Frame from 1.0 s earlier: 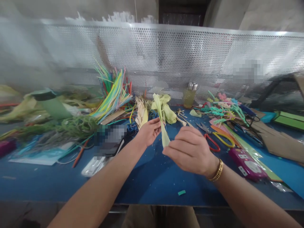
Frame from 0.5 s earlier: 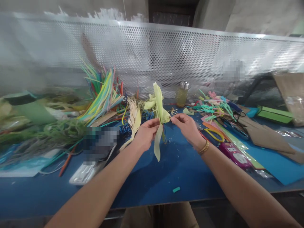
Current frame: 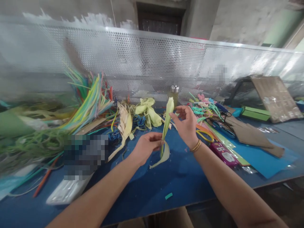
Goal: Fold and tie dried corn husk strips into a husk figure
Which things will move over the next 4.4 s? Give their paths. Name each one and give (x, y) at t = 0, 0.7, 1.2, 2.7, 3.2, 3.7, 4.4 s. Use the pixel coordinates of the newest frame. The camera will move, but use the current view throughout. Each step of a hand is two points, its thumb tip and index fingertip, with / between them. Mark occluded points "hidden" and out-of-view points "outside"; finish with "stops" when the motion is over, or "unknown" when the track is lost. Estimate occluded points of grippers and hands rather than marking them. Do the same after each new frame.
pale green corn husk strip bundle: (164, 134) (164, 137) (158, 128) (150, 128) (147, 130) (154, 131) (157, 134)
left hand: (166, 142)/(164, 137) (167, 144)/(164, 140) (157, 136)/(156, 131) (151, 128)/(150, 128) (149, 129)/(148, 127) (157, 134)/(155, 134) (156, 138)/(155, 142)
right hand: (171, 114)/(177, 111) (175, 113)/(177, 114) (179, 110)/(180, 112) (158, 131)/(159, 129) (160, 130)/(157, 132) (157, 131)/(156, 130) (159, 131)/(158, 124)

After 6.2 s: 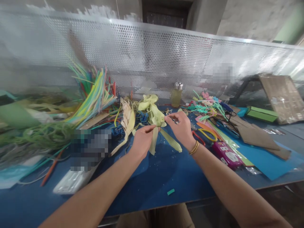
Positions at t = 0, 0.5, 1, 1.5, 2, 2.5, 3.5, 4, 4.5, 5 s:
pale green corn husk strip bundle: (159, 130) (161, 128) (164, 132) (165, 133) (165, 132) (165, 132) (156, 128) (154, 127) (159, 131) (158, 127)
left hand: (162, 129)/(160, 127) (165, 132)/(164, 131) (167, 135)/(166, 135) (166, 134)/(166, 134) (167, 136)/(166, 137) (169, 137)/(167, 135) (158, 127)/(155, 129) (156, 125)/(151, 128) (160, 132)/(159, 133) (160, 128)/(158, 130)
right hand: (166, 119)/(169, 118) (164, 122)/(165, 125) (164, 125)/(162, 126) (166, 128)/(164, 129) (163, 122)/(166, 127) (164, 121)/(167, 129) (167, 126)/(166, 127) (171, 122)/(164, 121) (160, 125)/(159, 120) (155, 107)/(157, 108)

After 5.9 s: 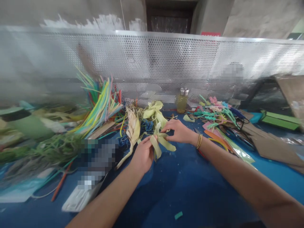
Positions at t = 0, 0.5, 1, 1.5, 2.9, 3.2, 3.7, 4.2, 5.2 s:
pale green corn husk strip bundle: (157, 137) (158, 138) (161, 139) (158, 140) (160, 141) (160, 140) (160, 138) (160, 138) (163, 137)
left hand: (159, 137)/(157, 139) (159, 139)/(157, 140) (162, 141)/(159, 141) (159, 139)/(157, 139) (162, 140)/(161, 141) (157, 137)/(155, 139) (153, 134)/(157, 134) (157, 138)/(154, 135) (155, 133)/(159, 141)
right hand: (164, 137)/(162, 136) (171, 129)/(166, 127) (178, 120)/(180, 122) (165, 130)/(169, 136) (158, 138)/(164, 142) (158, 139)/(167, 144) (161, 137)/(167, 140) (162, 137)/(166, 139) (165, 134)/(168, 136)

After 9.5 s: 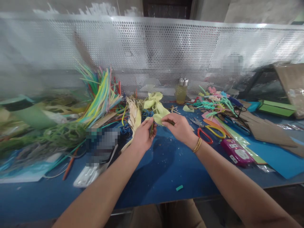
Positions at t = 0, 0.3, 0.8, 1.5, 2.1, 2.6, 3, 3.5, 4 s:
pale green corn husk strip bundle: (156, 120) (157, 122) (156, 119) (159, 119) (160, 118) (163, 121) (164, 122) (162, 121) (164, 125)
left hand: (155, 119)/(152, 122) (159, 121)/(156, 121) (157, 121)/(153, 118) (157, 120)/(155, 115) (161, 123)/(158, 125) (163, 123)/(161, 126) stops

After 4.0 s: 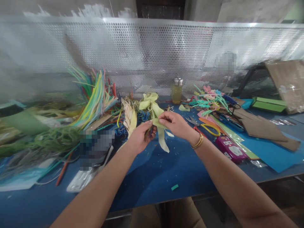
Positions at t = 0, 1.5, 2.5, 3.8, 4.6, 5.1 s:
pale green corn husk strip bundle: (158, 125) (154, 121) (155, 123) (158, 126) (148, 119) (148, 119)
left hand: (155, 124)/(155, 125) (156, 123)/(158, 122) (159, 126)/(159, 120) (158, 123)/(157, 128) (144, 115)/(143, 117) (142, 116)/(141, 116)
right hand: (160, 121)/(159, 123) (158, 122)/(161, 123) (160, 119)/(161, 121) (158, 124)/(162, 123) (156, 128)/(146, 125) (160, 123)/(154, 119)

